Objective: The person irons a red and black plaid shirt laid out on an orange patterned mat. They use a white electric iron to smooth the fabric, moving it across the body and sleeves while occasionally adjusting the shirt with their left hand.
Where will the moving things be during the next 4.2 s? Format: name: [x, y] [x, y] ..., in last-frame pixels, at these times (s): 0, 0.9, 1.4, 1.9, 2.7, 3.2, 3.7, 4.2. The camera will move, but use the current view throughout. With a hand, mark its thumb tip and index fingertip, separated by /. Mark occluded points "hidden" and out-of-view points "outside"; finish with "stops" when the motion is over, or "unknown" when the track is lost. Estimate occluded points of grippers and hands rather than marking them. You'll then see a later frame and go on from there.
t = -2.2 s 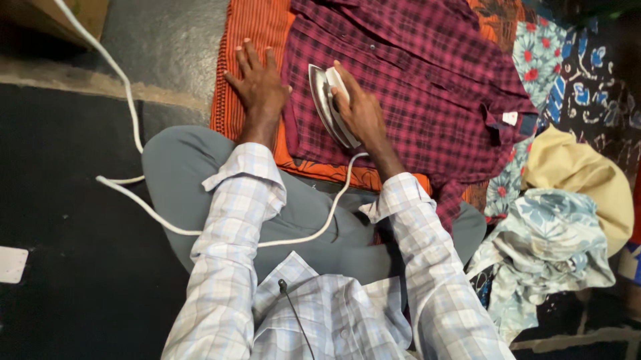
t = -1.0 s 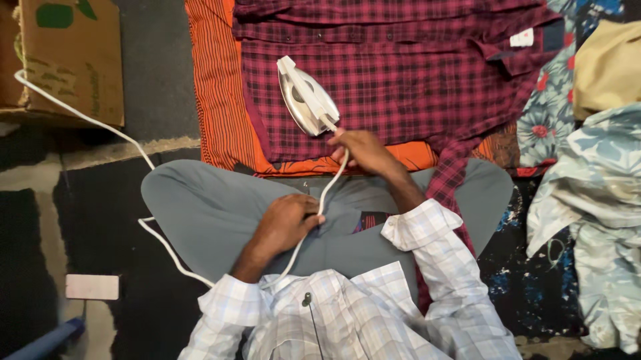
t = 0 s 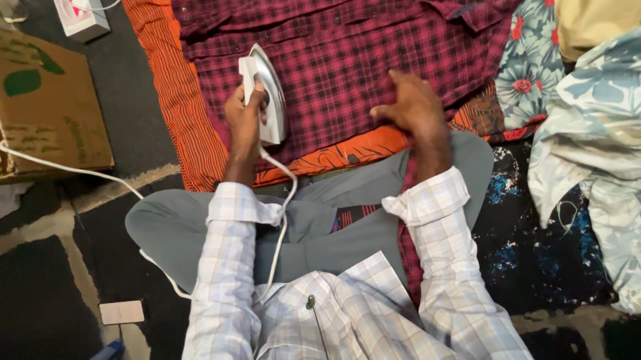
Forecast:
white electric iron: [264, 96] [288, 115] [283, 97] [286, 105] [284, 101] [288, 96] [298, 112] [303, 103]
left hand: [260, 85]/[263, 92] [291, 108]/[284, 107] [283, 82]/[272, 86] [289, 92]/[276, 95] [286, 89]/[274, 97] [291, 81]/[279, 89] [299, 98]/[288, 102] [305, 91]/[295, 99]
right hand: [373, 114]/[395, 69] [420, 96]/[446, 65] [422, 89]/[447, 62] [425, 91]/[446, 63] [423, 82]/[446, 59] [433, 82]/[456, 68] [434, 78]/[456, 66] [437, 79]/[459, 68]

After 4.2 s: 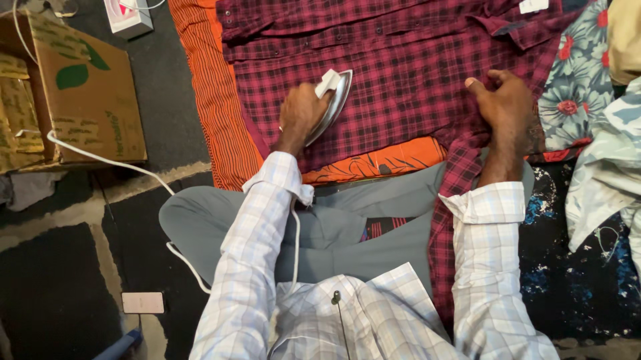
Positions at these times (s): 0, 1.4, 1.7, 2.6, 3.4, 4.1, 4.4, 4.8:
white electric iron: [327, 105] [340, 107] [345, 106] [338, 95] [341, 102] [369, 126] [361, 135] [364, 129]
left hand: [330, 93]/[320, 101] [345, 96]/[331, 99] [350, 97]/[336, 101] [340, 78]/[327, 87] [342, 89]/[331, 90] [376, 122]/[358, 125] [367, 131]/[350, 130] [370, 123]/[350, 125]
right hand: [469, 83]/[494, 71] [467, 78]/[492, 67] [468, 78]/[492, 68] [450, 91]/[480, 65] [458, 88]/[489, 65] [456, 85]/[488, 62] [456, 85]/[488, 63] [455, 93]/[488, 62]

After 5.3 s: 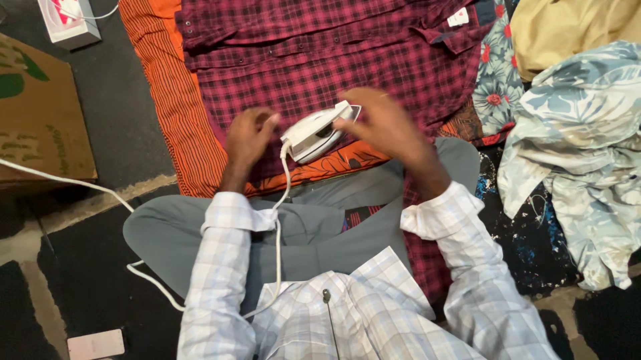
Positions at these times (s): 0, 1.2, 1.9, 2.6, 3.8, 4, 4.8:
white electric iron: [319, 132] [313, 132] [323, 127] [340, 122] [357, 112] [363, 109] [370, 103]
left hand: [277, 118]/[271, 115] [258, 136]/[237, 112] [259, 136]/[237, 111] [262, 137]/[239, 112] [269, 136]/[243, 111] [270, 135]/[244, 110] [273, 133]/[246, 108]
right hand: [339, 126]/[344, 95] [283, 131]/[311, 126] [293, 125]/[318, 123] [315, 109]/[347, 120] [336, 97]/[364, 110] [341, 93]/[367, 101] [354, 88]/[380, 98]

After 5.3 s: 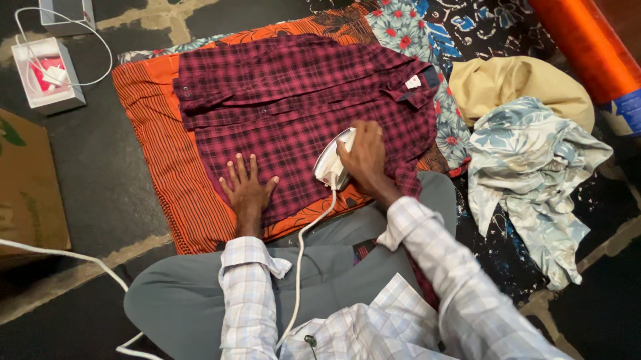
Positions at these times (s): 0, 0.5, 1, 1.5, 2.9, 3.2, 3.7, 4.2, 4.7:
white electric iron: [339, 158] [341, 146] [336, 144] [340, 128] [330, 134] [337, 135] [345, 139] [347, 142] [344, 135]
right hand: [340, 143]/[356, 125] [343, 135]/[366, 113] [338, 126]/[358, 105] [342, 113]/[363, 95] [330, 120]/[345, 97] [336, 120]/[347, 95] [346, 125]/[357, 102] [348, 128]/[358, 104] [346, 121]/[357, 98]

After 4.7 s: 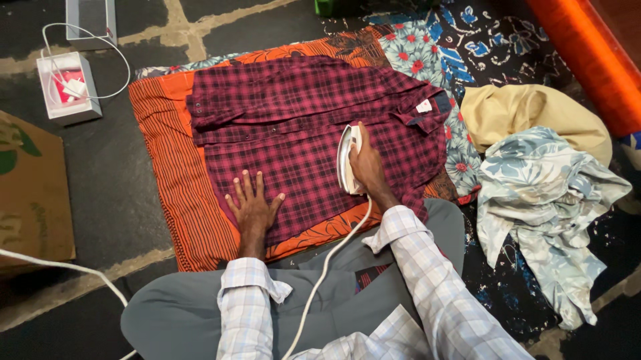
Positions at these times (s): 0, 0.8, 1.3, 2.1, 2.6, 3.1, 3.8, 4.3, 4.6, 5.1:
white electric iron: [352, 159] [357, 156] [366, 174] [365, 167] [366, 161] [371, 162] [373, 149] [380, 153] [380, 148] [382, 156]
right hand: [354, 145]/[365, 122] [359, 143]/[370, 119] [369, 160]/[381, 138] [367, 154]/[380, 132] [370, 147]/[382, 126] [373, 150]/[386, 127] [377, 135]/[390, 113] [385, 139]/[400, 119] [385, 133]/[399, 113] [385, 141]/[401, 120]

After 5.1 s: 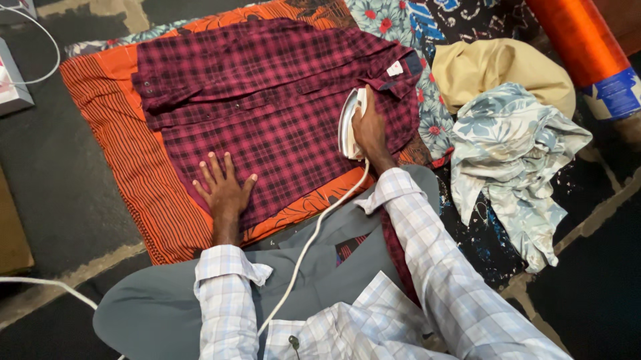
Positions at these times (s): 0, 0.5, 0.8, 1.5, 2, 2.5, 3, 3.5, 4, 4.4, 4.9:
white electric iron: [354, 123] [350, 123] [337, 133] [339, 132] [334, 128] [332, 130] [320, 136] [309, 138] [303, 138] [296, 139] [289, 135]
left hand: [257, 175]/[225, 154] [257, 175]/[226, 152] [258, 171]/[229, 149] [262, 171]/[237, 149] [263, 174]/[239, 151] [263, 175]/[239, 151] [264, 174]/[239, 150] [243, 165]/[212, 148] [187, 148]/[160, 143] [178, 147]/[168, 147] [174, 147]/[168, 151]
right hand: [356, 107]/[371, 83] [354, 106]/[368, 82] [340, 117]/[355, 93] [344, 119]/[357, 97] [333, 116]/[333, 88] [329, 115]/[332, 89] [316, 120]/[314, 95] [303, 126]/[297, 102] [299, 128]/[291, 103] [294, 131]/[284, 106] [282, 124]/[273, 99]

